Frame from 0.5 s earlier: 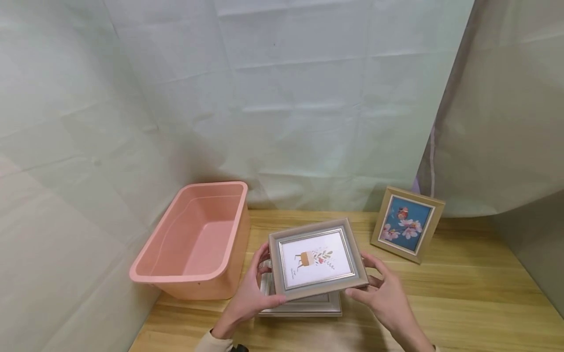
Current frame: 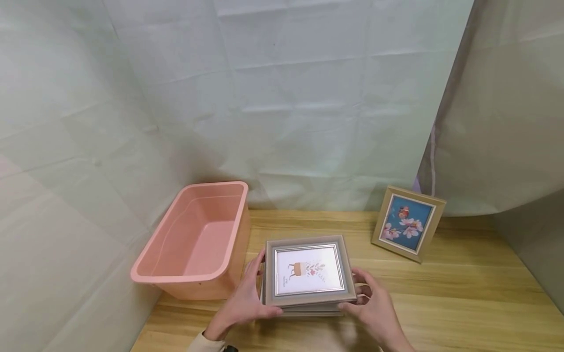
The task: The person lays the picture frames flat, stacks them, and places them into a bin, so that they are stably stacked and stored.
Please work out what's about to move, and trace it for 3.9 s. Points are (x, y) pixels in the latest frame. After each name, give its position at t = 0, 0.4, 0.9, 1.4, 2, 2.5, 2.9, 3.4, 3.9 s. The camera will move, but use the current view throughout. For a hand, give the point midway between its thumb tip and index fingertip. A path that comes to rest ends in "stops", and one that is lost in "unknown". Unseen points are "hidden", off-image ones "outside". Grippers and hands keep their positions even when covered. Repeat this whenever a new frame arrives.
grey picture frame with deer print: (308, 271) (305, 275) (303, 278) stops
right hand: (335, 289) (331, 294) (327, 298) (324, 297) (327, 297) (379, 268) (435, 236) (441, 206) unknown

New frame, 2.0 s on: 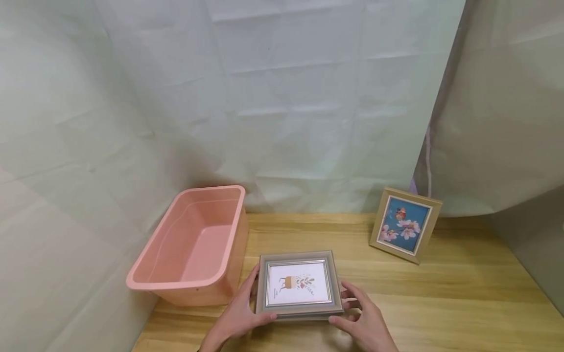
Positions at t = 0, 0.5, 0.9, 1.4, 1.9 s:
right hand: (326, 301) (377, 270) (433, 237) (438, 207) unknown

